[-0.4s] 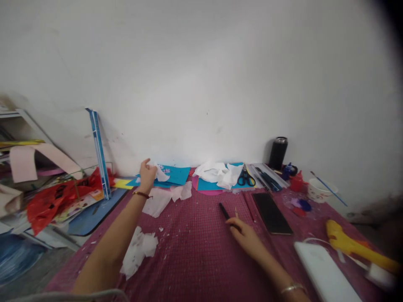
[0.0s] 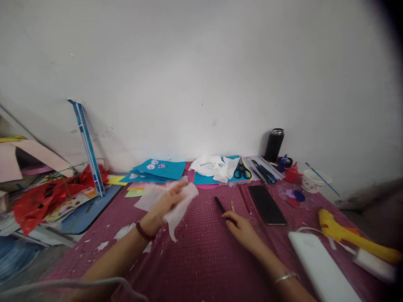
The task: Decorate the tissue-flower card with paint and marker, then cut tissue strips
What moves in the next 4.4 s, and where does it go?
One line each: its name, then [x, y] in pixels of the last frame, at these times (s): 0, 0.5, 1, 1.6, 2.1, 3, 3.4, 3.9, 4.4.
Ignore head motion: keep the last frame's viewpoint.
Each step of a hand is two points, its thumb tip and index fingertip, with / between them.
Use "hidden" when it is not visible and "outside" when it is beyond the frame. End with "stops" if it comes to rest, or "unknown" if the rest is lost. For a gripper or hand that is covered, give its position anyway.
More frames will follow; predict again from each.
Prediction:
black marker: [221, 206] [217, 205] [214, 201] [212, 202] [202, 187] stops
ragged pale pink tissue sheet: [164, 183] [184, 218] [183, 225] [165, 212] stops
rectangular pale pink tissue sheet: [149, 198] [149, 198] [149, 198] [149, 181] [181, 210] [191, 219] [183, 233] [193, 209] [199, 223]
right hand: [204, 219]/[197, 216] [203, 219]/[197, 216] [203, 220]/[197, 217] [201, 226]/[193, 222] [192, 204]/[183, 204] [187, 220]/[188, 218] [181, 227]/[184, 228] [190, 211]/[186, 207] [183, 228]/[185, 223]

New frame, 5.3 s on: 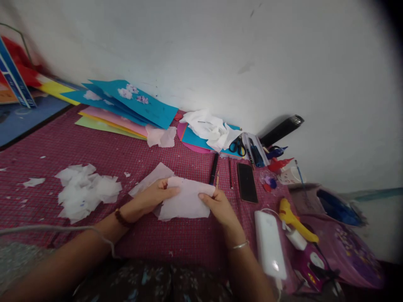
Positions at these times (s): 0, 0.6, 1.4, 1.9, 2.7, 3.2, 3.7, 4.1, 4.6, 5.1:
ragged pale pink tissue sheet: [153, 180] [153, 180] [153, 180] [153, 180] [153, 180] [153, 180] [164, 195] [169, 171] [173, 156] [173, 156]
rectangular pale pink tissue sheet: [186, 199] [188, 199] [189, 198] [183, 195] [191, 196] [198, 190] [199, 190] [195, 194] stops
left hand: [159, 188]/[161, 187] [151, 190]/[151, 187] [153, 182]/[153, 165] [151, 177]/[149, 165] [157, 193]/[161, 179] [140, 166]/[139, 166] [140, 174]/[141, 161] [139, 163]/[134, 150] [141, 174]/[143, 161] [157, 194]/[163, 195]
right hand: [175, 192]/[170, 189] [181, 192]/[181, 195] [183, 191]/[182, 191] [190, 182]/[182, 176] [184, 180]/[185, 186] [194, 177]/[190, 179] [194, 177]/[191, 179] [191, 180]/[189, 183] [191, 179]/[189, 183] [191, 177]/[188, 177]

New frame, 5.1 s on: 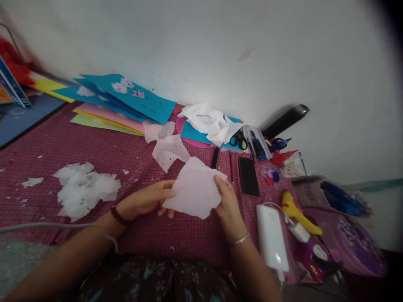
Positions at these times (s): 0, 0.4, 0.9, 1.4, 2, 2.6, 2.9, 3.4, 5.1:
rectangular pale pink tissue sheet: [195, 189] [196, 184] [194, 187] [187, 210] [165, 202] stops
left hand: [155, 190]/[163, 191] [158, 187]/[153, 194] [155, 188]/[149, 185] [139, 207]/[141, 219] [139, 250]/[137, 228] [150, 248]/[152, 221] [162, 248]/[162, 219] [159, 217]/[167, 199] [161, 216]/[165, 198]
right hand: [191, 172]/[188, 172] [196, 167]/[183, 166] [179, 179]/[177, 173] [169, 195]/[166, 189] [149, 242]/[138, 241] [158, 220]/[164, 215] [168, 215]/[173, 212] [170, 198]/[175, 200] [169, 195]/[171, 197]

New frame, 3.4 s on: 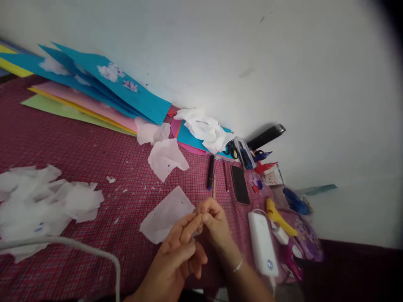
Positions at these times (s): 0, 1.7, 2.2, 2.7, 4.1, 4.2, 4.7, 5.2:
rectangular pale pink tissue sheet: [166, 216] [166, 216] [166, 216] [166, 216] [173, 246] [173, 247] [175, 250] [177, 261]
right hand: [182, 214]/[181, 214] [181, 210]/[178, 211] [187, 209]/[179, 214] [200, 194]/[196, 195] [167, 208]/[169, 199] [163, 210]/[166, 195] [169, 210]/[169, 200] [180, 194]/[174, 187]

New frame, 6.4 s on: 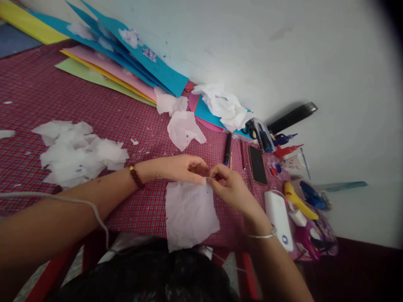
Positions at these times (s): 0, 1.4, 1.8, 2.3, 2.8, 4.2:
rectangular pale pink tissue sheet: [190, 213] [195, 175] [190, 197] [190, 199] [183, 197] [183, 193]
left hand: [180, 181]/[182, 175] [164, 162]/[164, 139] [135, 203]/[157, 200] [141, 204]/[150, 205] [137, 214]/[140, 209] [165, 238]/[174, 225]
right hand: [185, 176]/[187, 179] [202, 173]/[196, 160] [207, 198]/[196, 193] [200, 213]/[193, 205] [190, 206]/[190, 215] [187, 200]/[186, 207]

